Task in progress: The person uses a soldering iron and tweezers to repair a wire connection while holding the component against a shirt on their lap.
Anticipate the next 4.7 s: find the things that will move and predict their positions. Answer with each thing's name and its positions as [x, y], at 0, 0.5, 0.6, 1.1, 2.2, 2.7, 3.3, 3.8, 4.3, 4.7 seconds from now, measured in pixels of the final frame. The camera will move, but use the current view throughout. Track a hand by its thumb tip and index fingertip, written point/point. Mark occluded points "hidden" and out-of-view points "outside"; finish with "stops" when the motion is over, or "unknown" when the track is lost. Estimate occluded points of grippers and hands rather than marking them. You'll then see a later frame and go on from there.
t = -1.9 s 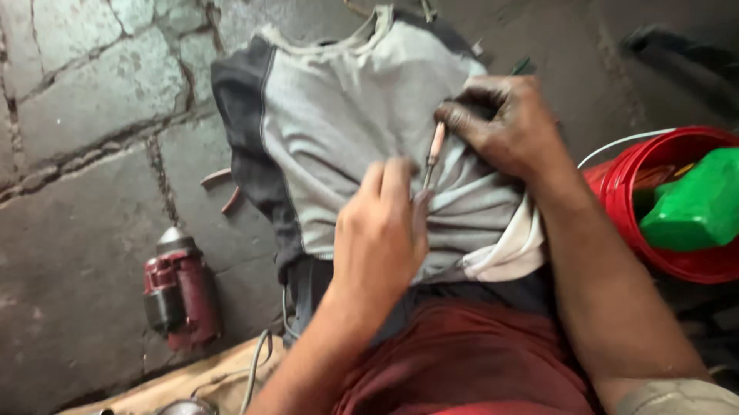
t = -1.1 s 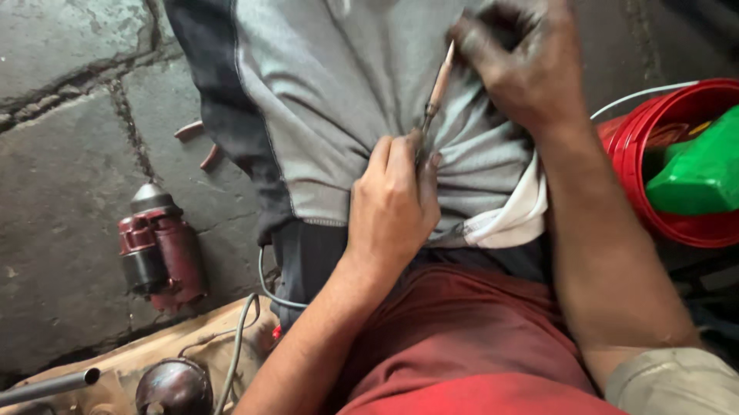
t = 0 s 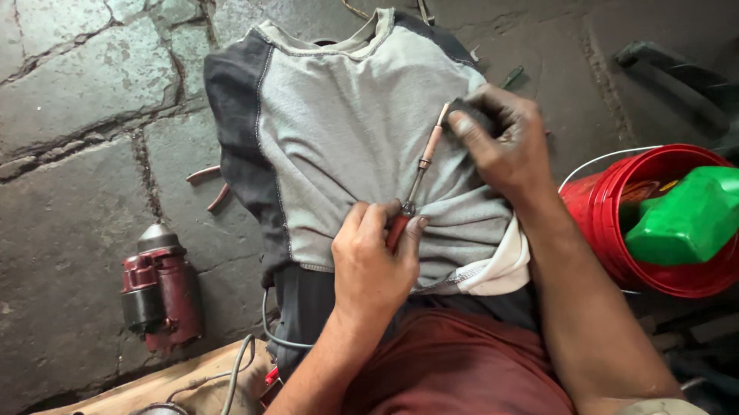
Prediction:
small piece of dark sandpaper: [471, 115] [467, 113] [467, 107] [463, 110] [461, 113] [461, 117] [465, 116] [461, 113] [463, 111] [463, 101]
left hand: [419, 218]/[399, 207] [412, 212]/[396, 205] [406, 213]/[396, 207] [405, 212]/[396, 207] [415, 214]/[393, 207] [405, 211]/[395, 208] [394, 209]/[394, 212] [393, 202]/[397, 221] [408, 213]/[389, 206] [407, 213]/[388, 216]
right hand: [456, 113]/[459, 117] [447, 108]/[456, 112] [441, 105]/[452, 108] [437, 111]/[449, 112] [437, 114]/[452, 113] [436, 115]/[451, 114] [439, 114]/[452, 112] [437, 112]/[446, 106] [435, 114]/[447, 110] [434, 103]/[443, 97]

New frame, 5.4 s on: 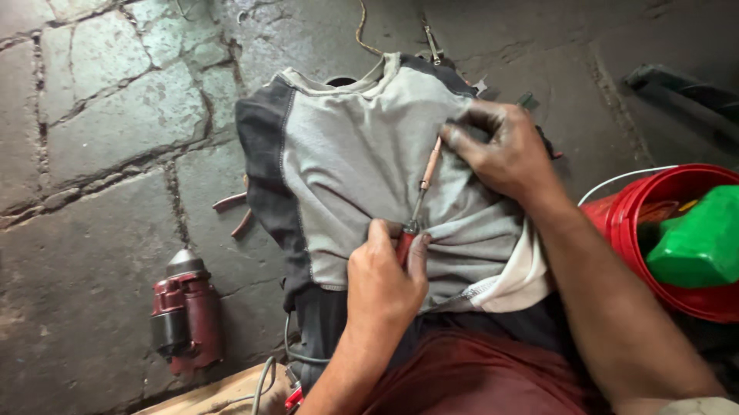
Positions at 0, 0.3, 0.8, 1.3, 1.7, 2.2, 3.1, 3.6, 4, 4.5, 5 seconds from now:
soldering iron with red handle: [418, 206] [418, 208] [422, 206] [419, 208] [414, 203] [413, 206] [416, 203] [385, 199] [390, 205] [415, 211] [425, 214]
small piece of dark sandpaper: [469, 130] [468, 132] [470, 127] [463, 142] [464, 121] [463, 140] [468, 137] [489, 113] [497, 110] [491, 124] [518, 119]
left hand: [424, 234]/[400, 235] [428, 237]/[401, 240] [428, 237]/[405, 238] [418, 231]/[407, 233] [405, 225]/[410, 241] [401, 224]/[411, 238] [396, 222]/[418, 242] [370, 223]/[397, 230] [372, 231]/[396, 235] [401, 238]/[414, 244] [412, 235]/[414, 237]
right hand: [441, 134]/[451, 132] [441, 137]/[449, 135] [442, 135]/[452, 131] [440, 142]/[455, 140] [439, 132]/[453, 133] [438, 138]/[448, 134] [442, 136]/[448, 133] [482, 113]/[485, 130] [485, 115]/[489, 114] [480, 125]/[484, 122] [527, 126]/[514, 109]

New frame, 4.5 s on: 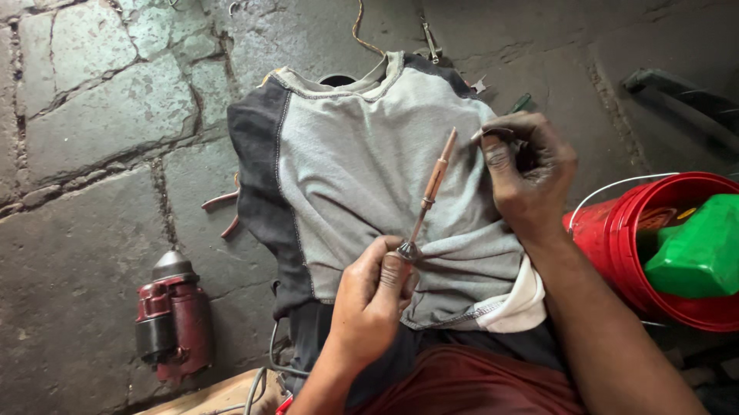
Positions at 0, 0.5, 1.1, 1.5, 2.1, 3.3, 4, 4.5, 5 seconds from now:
soldering iron with red handle: [418, 225] [428, 227] [427, 225] [425, 215] [434, 230] [435, 239] [437, 225] stops
small piece of dark sandpaper: [499, 135] [530, 131] [529, 149] [494, 131] [506, 142] [482, 163] [479, 161] [487, 145] [498, 148]
left hand: [403, 253]/[416, 258] [414, 250]/[416, 251] [415, 248]/[417, 250] [416, 237]/[413, 239] [432, 251]/[410, 243] [434, 259]/[414, 259] [433, 249]/[415, 247] [436, 254]/[415, 259] [441, 259]/[420, 258]
right hand: [487, 135]/[492, 132] [539, 139]/[526, 121] [544, 146]/[527, 131] [490, 138]/[496, 127] [490, 135]/[504, 135] [471, 153]/[483, 143] [474, 145]/[479, 149] [486, 115]/[484, 130] [498, 122]/[499, 137]

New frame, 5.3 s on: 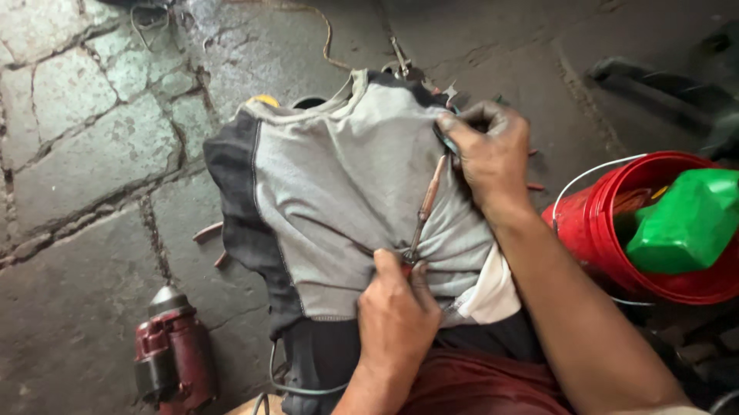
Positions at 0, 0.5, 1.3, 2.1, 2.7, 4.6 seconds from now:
soldering iron with red handle: [417, 235] [413, 234] [403, 242] [407, 242] [405, 236] hidden
small piece of dark sandpaper: [448, 136] [464, 162] [510, 160] [437, 157] [428, 144] hidden
left hand: [420, 264]/[400, 267] [415, 260]/[398, 267] [414, 271]/[406, 260] [416, 271]/[410, 263] [413, 265]/[406, 261] [226, 241]/[217, 247]
right hand: [447, 120]/[453, 130] [467, 138]/[462, 144] [517, 148]/[515, 150] [425, 160]/[429, 171] [414, 152]/[421, 163] [512, 170]/[500, 151]

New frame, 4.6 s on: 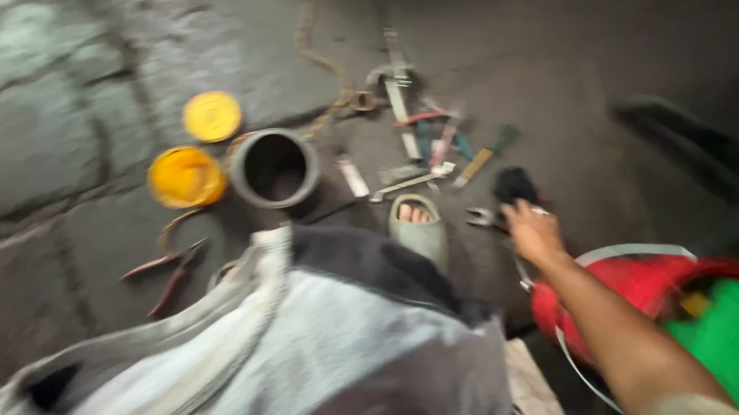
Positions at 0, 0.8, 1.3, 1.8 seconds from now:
large combination pliers with dark red handles: hidden [517, 210] [307, 176] [283, 172]
left hand: [133, 377]/[123, 378] [197, 247]/[208, 255] [203, 242]/[208, 241] [202, 260]/[206, 257]
right hand: [516, 228]/[506, 205] [511, 229]/[519, 209] [339, 209]/[300, 152] [311, 200]/[268, 157]

